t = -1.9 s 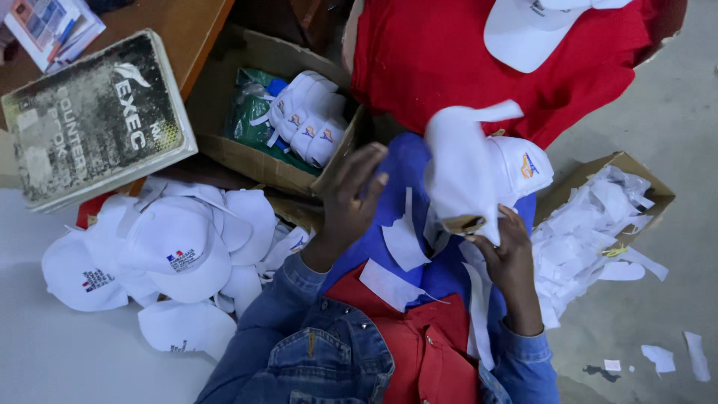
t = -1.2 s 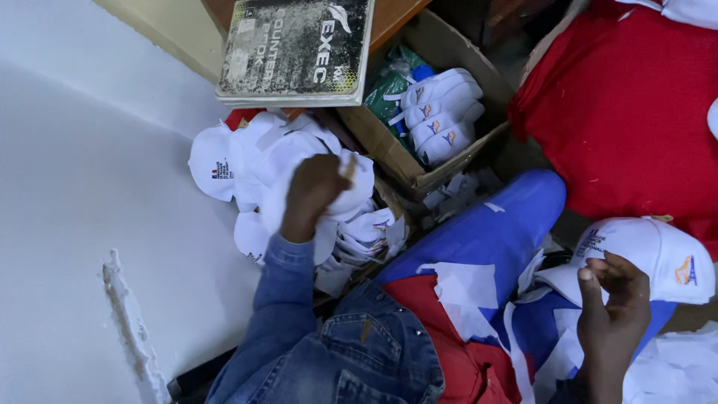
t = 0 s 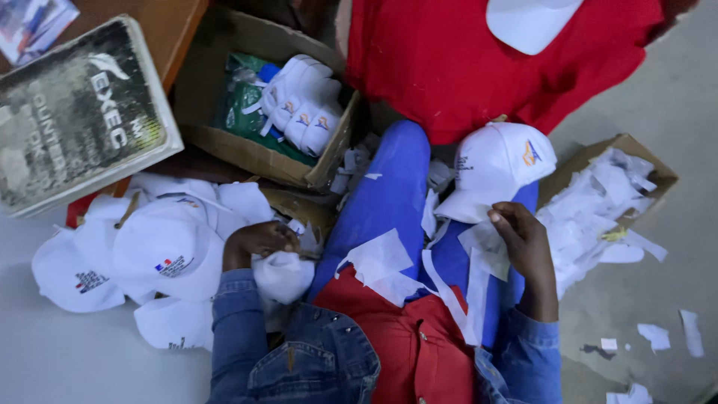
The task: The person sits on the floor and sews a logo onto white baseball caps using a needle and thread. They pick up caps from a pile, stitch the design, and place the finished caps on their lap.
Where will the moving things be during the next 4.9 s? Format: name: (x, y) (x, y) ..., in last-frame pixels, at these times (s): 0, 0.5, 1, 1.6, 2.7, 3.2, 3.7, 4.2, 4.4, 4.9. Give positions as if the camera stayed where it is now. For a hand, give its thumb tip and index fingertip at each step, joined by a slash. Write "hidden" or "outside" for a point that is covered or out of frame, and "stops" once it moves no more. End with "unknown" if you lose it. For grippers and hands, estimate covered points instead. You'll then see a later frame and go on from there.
white baseball cap: (283, 276) (309, 256) stops
white baseball cap: (497, 166) (497, 166) (499, 160) (509, 153) (532, 87) (475, 80) (476, 29) (522, 244) (494, 235) (467, 236)
left hand: (299, 245)/(294, 240) (273, 195)/(270, 196) (429, 215)/(432, 197) (449, 198)/(461, 184) (400, 122)/(413, 106) (390, 121)/(398, 107) (381, 138)/(383, 123) (425, 305)/(431, 295) (417, 284)/(431, 274) (403, 196)/(402, 197)
right hand: (492, 214)/(493, 207) (528, 170)/(525, 171) (533, 154)/(532, 160) (558, 170)/(544, 173) (558, 126)/(566, 120) (484, 153)/(501, 140) (489, 165)/(482, 163) (609, 278)/(566, 207) (525, 228)/(519, 207) (509, 221)/(485, 213)

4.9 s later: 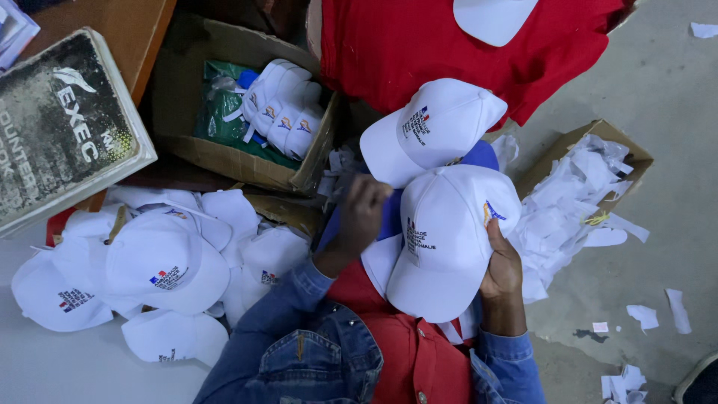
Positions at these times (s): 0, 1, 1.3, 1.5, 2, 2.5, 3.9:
left hand: (390, 194)/(389, 195) (432, 237)/(439, 229) (428, 233)/(434, 231) (424, 232)/(435, 233) (412, 224)/(443, 216) (410, 226)/(435, 221) (429, 228)/(436, 222)
right hand: (495, 217)/(471, 210) (474, 236)/(452, 227) (478, 237)/(452, 228) (476, 238)/(452, 227) (478, 238)/(453, 227) (479, 239)/(453, 226) (468, 240)/(447, 228)

